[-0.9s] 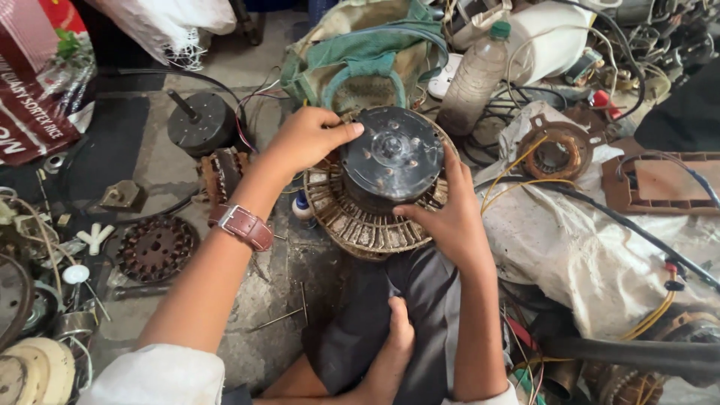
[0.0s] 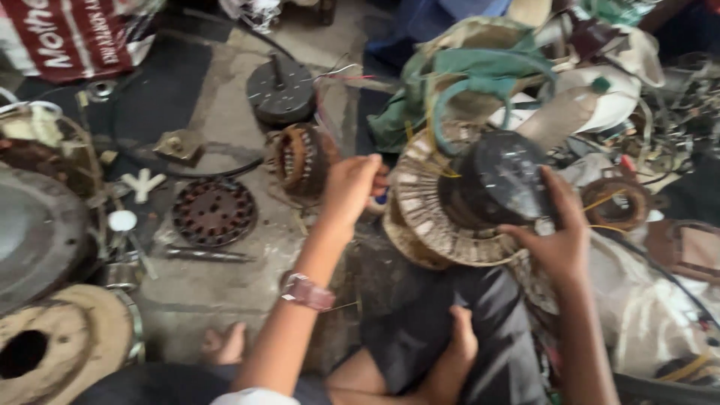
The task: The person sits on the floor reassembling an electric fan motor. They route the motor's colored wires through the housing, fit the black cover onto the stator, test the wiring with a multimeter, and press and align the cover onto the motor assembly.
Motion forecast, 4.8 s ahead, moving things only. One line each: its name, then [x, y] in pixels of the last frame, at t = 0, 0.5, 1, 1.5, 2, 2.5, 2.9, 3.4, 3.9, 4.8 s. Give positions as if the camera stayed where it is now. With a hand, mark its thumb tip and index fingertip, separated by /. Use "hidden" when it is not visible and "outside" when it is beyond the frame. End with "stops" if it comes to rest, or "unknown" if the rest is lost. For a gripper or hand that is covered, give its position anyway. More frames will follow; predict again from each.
yellow motor lead wires: [440, 161] [440, 161] [440, 161] [440, 161] [440, 161] [440, 161] [440, 161] [434, 145] [418, 160] [484, 224]
left hand: [377, 155]/[388, 172] [363, 138]/[379, 149] [348, 146]/[363, 153] [341, 157]/[352, 164] [397, 206]/[402, 214] [456, 221]/[454, 227] [456, 219]/[452, 229] [442, 166]/[441, 168] [428, 183]/[426, 175] [463, 243]/[461, 229]
right hand: [500, 228]/[547, 168] [499, 230]/[549, 175] [497, 234]/[543, 177] [516, 318]/[558, 288] [462, 352]/[465, 324] [461, 345]/[465, 323] [462, 341]/[463, 322] stops

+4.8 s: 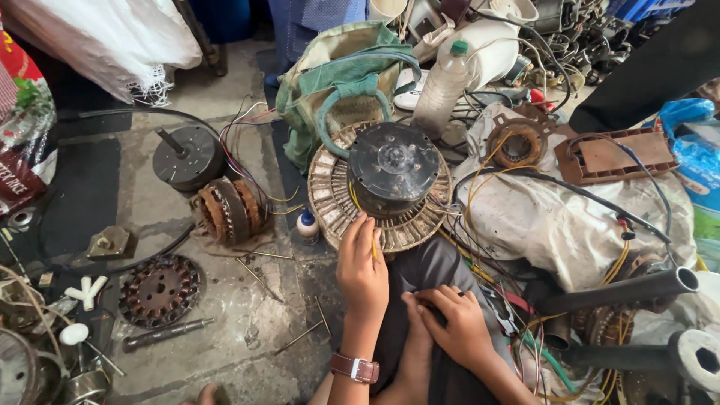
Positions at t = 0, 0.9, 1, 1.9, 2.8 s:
black fan motor with round cream grille: [390, 172] [390, 172] [390, 172] [376, 175] [378, 173]
yellow motor lead wires: [362, 214] [341, 141] [332, 146] [316, 152] [289, 154]
left hand: [377, 231]/[370, 219] [349, 129]/[345, 123] [336, 140]/[338, 138] [346, 173]/[348, 163] [335, 153]/[337, 160]
right hand: [422, 311]/[420, 297] [423, 313]/[421, 300] [429, 309]/[426, 297] [364, 209]/[339, 119] [375, 213]/[364, 109]

